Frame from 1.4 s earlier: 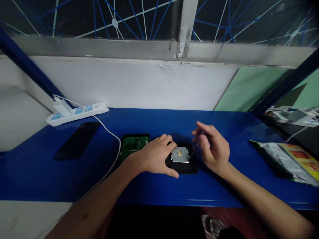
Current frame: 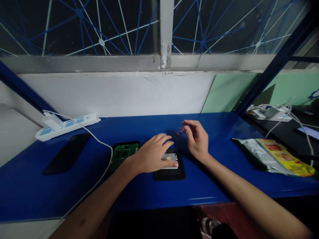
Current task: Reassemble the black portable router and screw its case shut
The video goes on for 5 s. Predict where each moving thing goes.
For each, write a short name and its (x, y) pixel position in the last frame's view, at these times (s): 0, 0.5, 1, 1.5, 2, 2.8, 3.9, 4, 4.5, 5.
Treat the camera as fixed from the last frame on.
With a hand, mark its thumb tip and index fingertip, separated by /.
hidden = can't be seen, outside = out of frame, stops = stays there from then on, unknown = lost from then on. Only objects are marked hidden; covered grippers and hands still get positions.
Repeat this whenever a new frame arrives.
small purple screwdriver: (181, 131) (188, 130) (184, 138) (173, 146) (168, 148) (162, 148) (163, 149) (163, 147) (163, 147) (164, 149)
left hand: (179, 167)/(174, 144) (177, 153)/(174, 140) (166, 185)/(166, 152) (169, 187)/(168, 155) (172, 187)/(170, 157) stops
right hand: (187, 128)/(184, 122) (194, 124)/(193, 118) (189, 129)/(189, 121) (177, 141)/(177, 133) (171, 144)/(171, 134) (163, 144)/(161, 139) (165, 146)/(161, 137) (167, 145)/(161, 135) (165, 148)/(161, 138) (169, 144)/(162, 136)

